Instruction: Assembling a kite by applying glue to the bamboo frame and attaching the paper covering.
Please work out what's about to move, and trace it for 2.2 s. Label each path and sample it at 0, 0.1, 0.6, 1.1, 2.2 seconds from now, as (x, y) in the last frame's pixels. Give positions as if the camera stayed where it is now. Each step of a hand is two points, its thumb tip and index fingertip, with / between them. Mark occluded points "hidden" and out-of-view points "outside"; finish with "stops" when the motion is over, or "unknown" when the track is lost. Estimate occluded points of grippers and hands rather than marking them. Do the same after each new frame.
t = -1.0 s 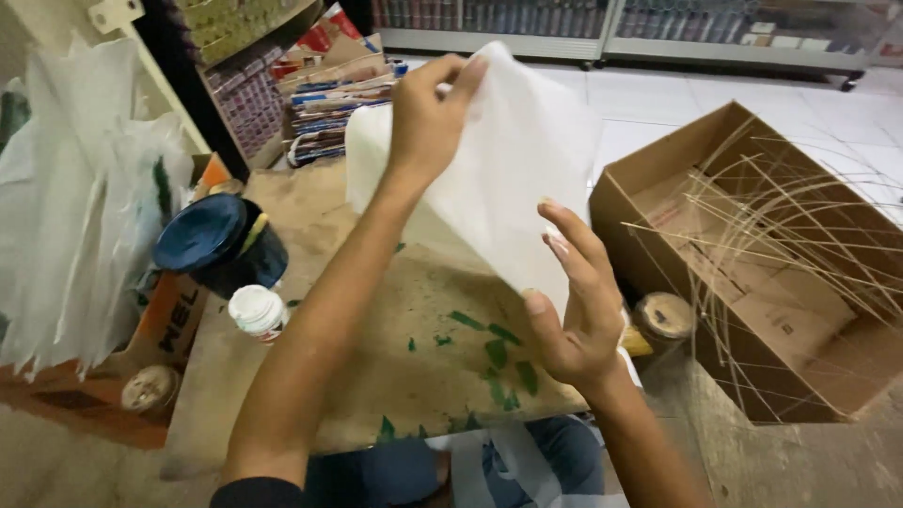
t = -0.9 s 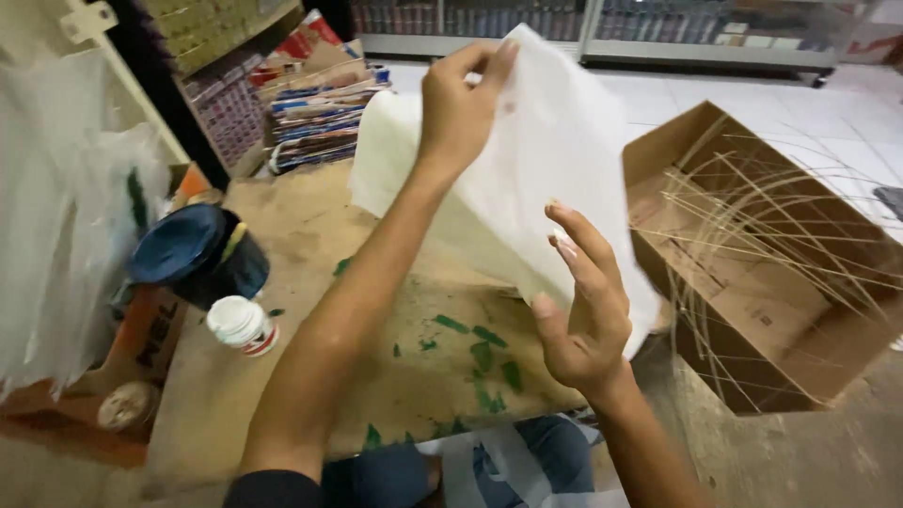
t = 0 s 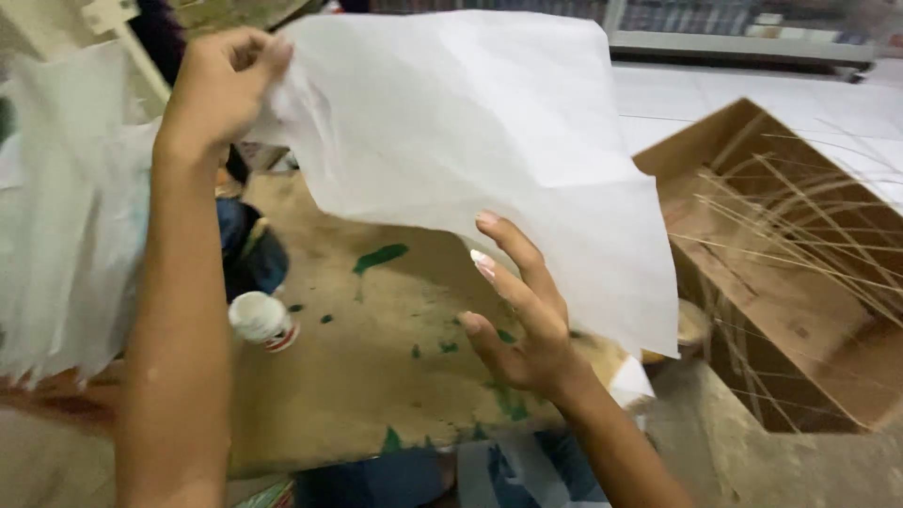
white paper sheet: (473, 148) (440, 165) (390, 256) (403, 282) (403, 282)
left hand: (286, 42)/(291, 64) (245, 69)/(251, 99) (264, 152)/(245, 125) (387, 246)/(386, 210) (552, 338)/(559, 329)
right hand: (469, 315)/(478, 262) (432, 315)/(437, 258) (369, 319)/(366, 267) (429, 271)/(436, 224) (658, 297)/(659, 253)

